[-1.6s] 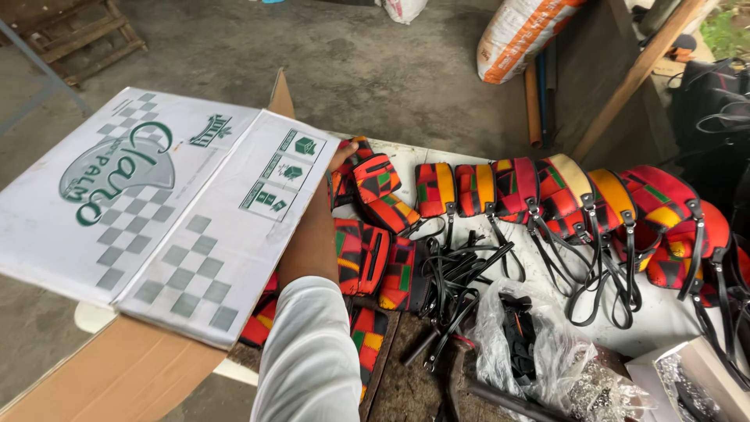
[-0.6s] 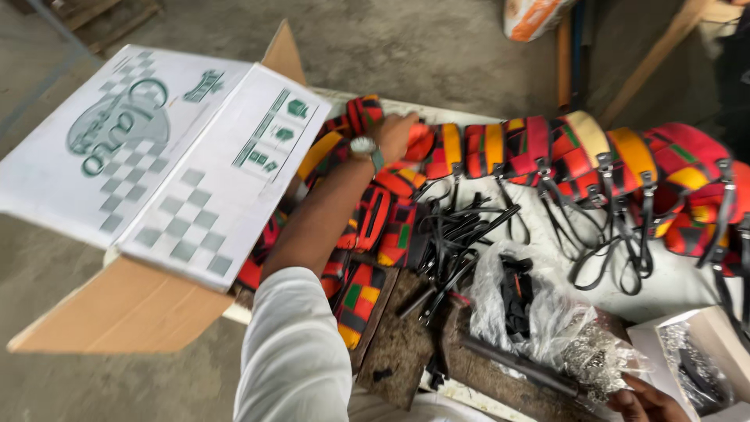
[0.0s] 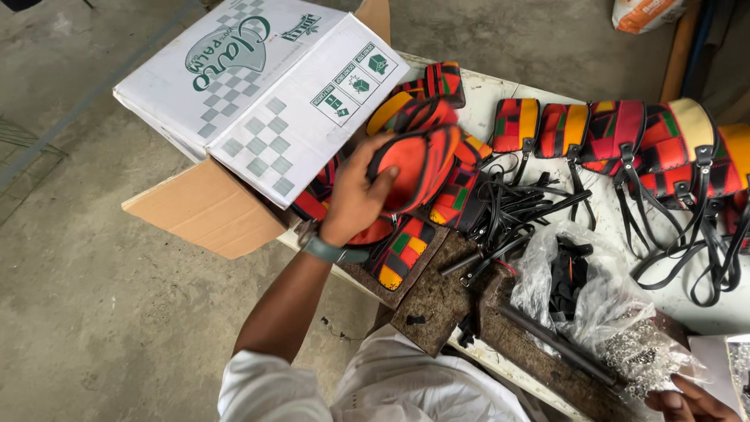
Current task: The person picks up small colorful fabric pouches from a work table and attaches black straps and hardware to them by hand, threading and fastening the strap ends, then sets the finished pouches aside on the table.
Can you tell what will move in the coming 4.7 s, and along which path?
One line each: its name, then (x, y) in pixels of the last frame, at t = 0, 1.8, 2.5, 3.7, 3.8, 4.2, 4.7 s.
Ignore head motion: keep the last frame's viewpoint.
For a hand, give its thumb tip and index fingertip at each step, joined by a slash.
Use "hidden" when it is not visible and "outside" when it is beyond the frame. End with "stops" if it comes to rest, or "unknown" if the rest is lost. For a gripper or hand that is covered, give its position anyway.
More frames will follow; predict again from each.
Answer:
red patchwork zip pouch: (412, 168) (368, 232) stops
red patchwork zip pouch: (443, 83) (451, 84) (592, 225) (557, 327) (539, 336) (494, 332) (503, 325)
left hand: (394, 168)/(393, 133) (481, 112)/(445, 56) (571, 215)/(594, 208) (529, 382)/(559, 320) (527, 390)/(538, 309) (510, 343)/(509, 308) (513, 320)/(507, 295)
right hand: (668, 381)/(673, 379) (665, 396)/(670, 392) (644, 396)/(659, 368) (592, 356)/(589, 333) (569, 356)/(556, 329) (529, 349)/(508, 337) (627, 343)/(631, 339)

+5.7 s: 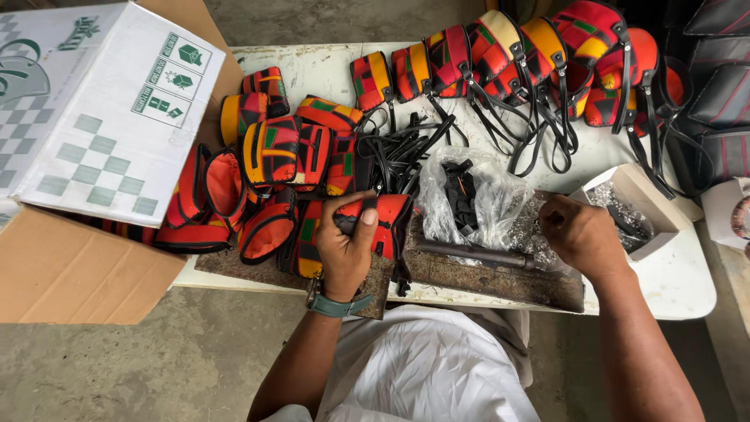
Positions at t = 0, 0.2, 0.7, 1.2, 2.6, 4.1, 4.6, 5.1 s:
red patchwork zip pouch: (377, 223) (380, 226) (397, 223) (412, 214) (403, 204) (448, 218) (446, 221) (427, 233)
left hand: (371, 211)/(364, 198) (372, 213)/(365, 200) (389, 219)/(375, 200) (399, 211)/(384, 193) (397, 197)/(385, 186) (446, 219)/(429, 195) (446, 215)/(432, 196) (425, 230)/(409, 209)
right hand: (545, 222)/(545, 216) (549, 214)/(542, 206) (544, 210)/(540, 201) (433, 220)/(442, 209) (477, 236)/(480, 213) (465, 221)/(487, 205) (471, 223)/(483, 202) (440, 261)/(462, 239)

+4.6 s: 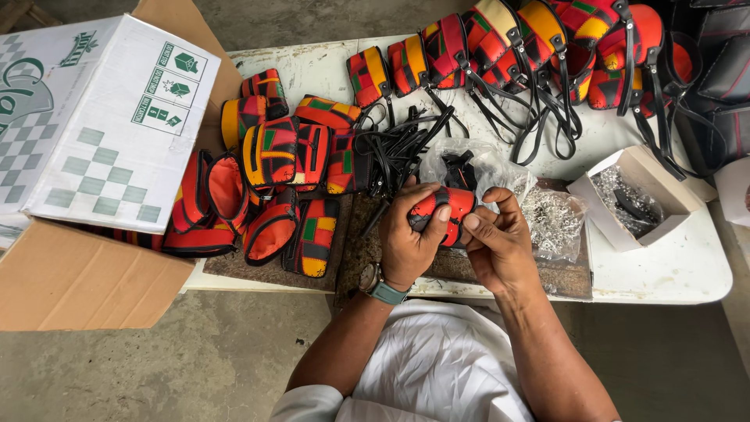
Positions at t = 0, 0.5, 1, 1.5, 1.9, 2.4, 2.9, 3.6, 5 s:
red patchwork zip pouch: (443, 215) (425, 227) (436, 242) (460, 229) (452, 231) stops
black wrist strap with metal ring: hidden hidden hidden hidden hidden (429, 154) (454, 196) (451, 229) (404, 273)
left hand: (447, 208)/(432, 190) (427, 224)/(410, 204) (438, 264)/(419, 229) (426, 227)/(408, 177) (346, 101)/(340, 99) (391, 180)/(384, 167) (410, 213)/(404, 203) (414, 282)/(401, 241) (408, 236)/(411, 228)
right hand: (473, 215)/(485, 193) (444, 254)/(465, 232) (476, 259)/(492, 234) (501, 246)/(503, 220) (499, 248)/(498, 218) (511, 212)/(529, 183) (563, 178)/(537, 172) (521, 232)/(511, 228) (494, 181)/(509, 136)

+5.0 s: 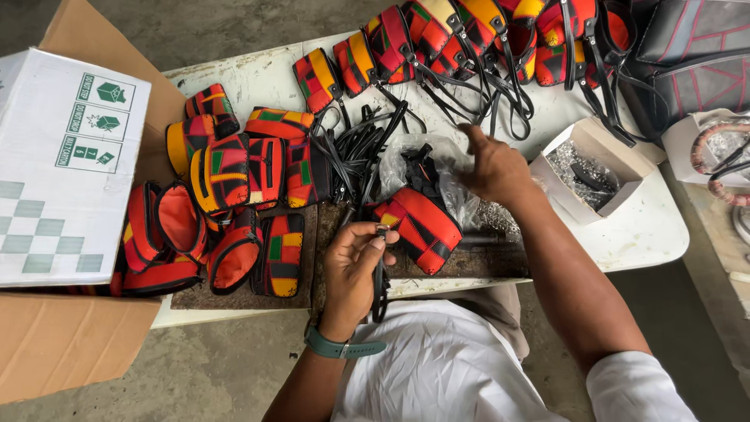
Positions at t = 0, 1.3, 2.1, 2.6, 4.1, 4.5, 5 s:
black wrist strap with metal ring: (380, 277) (370, 270) (372, 269) (375, 268) (416, 215) (407, 244) (412, 240)
small black leather tab: hidden hidden hidden (454, 165) (424, 182) (424, 191) (427, 198)
left hand: (378, 239)/(380, 230) (372, 233)/(370, 226) (376, 233)/(374, 226) (379, 232)/(377, 224) (418, 212)/(416, 203) (398, 202)/(405, 192) (408, 210)/(410, 192)
right hand: (458, 170)/(466, 124) (457, 147)/(459, 139) (441, 195)/(438, 180) (458, 177)/(455, 159) (433, 188)/(445, 172) (427, 203)/(428, 182) (432, 214)/(433, 196)

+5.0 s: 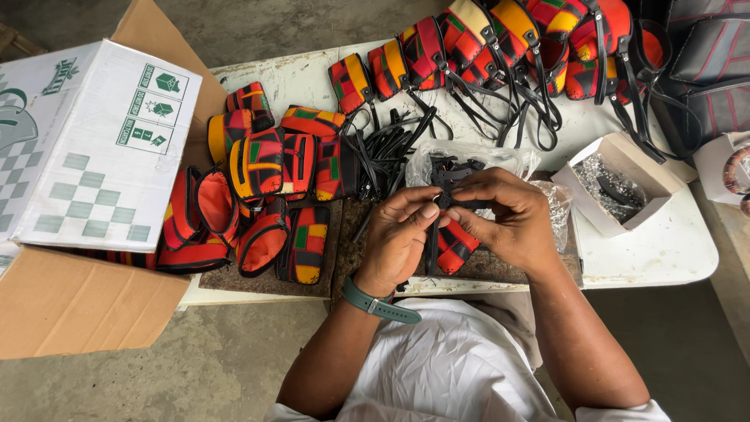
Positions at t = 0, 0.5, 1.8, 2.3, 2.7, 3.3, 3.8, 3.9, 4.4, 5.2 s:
black wrist strap with metal ring: (432, 239) (433, 244) (425, 241) (428, 238) (463, 223) (463, 210) (434, 244) (437, 245) (457, 208) (531, 222)
small black leather tab: (451, 199) (454, 219) (452, 226) (457, 227) (478, 220) (482, 206) (469, 224) (467, 229) (477, 208) (566, 188)
left hand: (431, 210)/(435, 193) (434, 222)/(440, 207) (440, 238)/(437, 219) (444, 243)/(441, 222) (467, 234)/(465, 218) (468, 221)/(468, 202) (448, 235)/(453, 214) (450, 241)/(456, 222) (460, 221)/(468, 198) (495, 221)/(466, 221)
right hand: (455, 215)/(457, 197) (460, 232)/(466, 222) (459, 230)/(473, 223) (460, 236)/(472, 223) (478, 227)/(503, 222) (493, 209)/(504, 197) (477, 236)/(489, 225) (474, 240)/(486, 230) (481, 224)/(488, 201) (579, 188)/(573, 185)

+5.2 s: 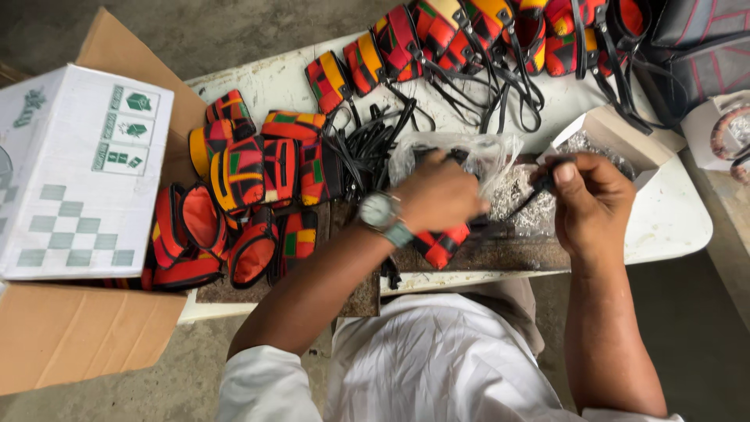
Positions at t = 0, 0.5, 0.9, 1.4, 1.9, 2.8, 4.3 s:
red patchwork zip pouch: (441, 241) (431, 250) (448, 207) (413, 200) (419, 188) (417, 184) (409, 191)
black wrist strap with metal ring: (519, 207) (518, 262) (516, 278) (449, 264) (456, 260) (450, 274) (449, 281)
small black leather tab: (551, 170) (547, 179) (530, 190) (462, 187) (465, 187) (446, 203) (446, 212)
left hand: (484, 209)/(456, 212) (452, 235)/(418, 230) (443, 203)/(428, 208) (400, 193)/(414, 191) (402, 191)/(413, 186) (435, 199)/(442, 196) (440, 220)/(442, 208)
right hand: (564, 169)/(558, 166) (558, 183)/(550, 184) (537, 194)/(524, 192) (467, 201)/(463, 198) (474, 192)/(470, 186) (457, 206)/(484, 190) (449, 214)/(475, 192)

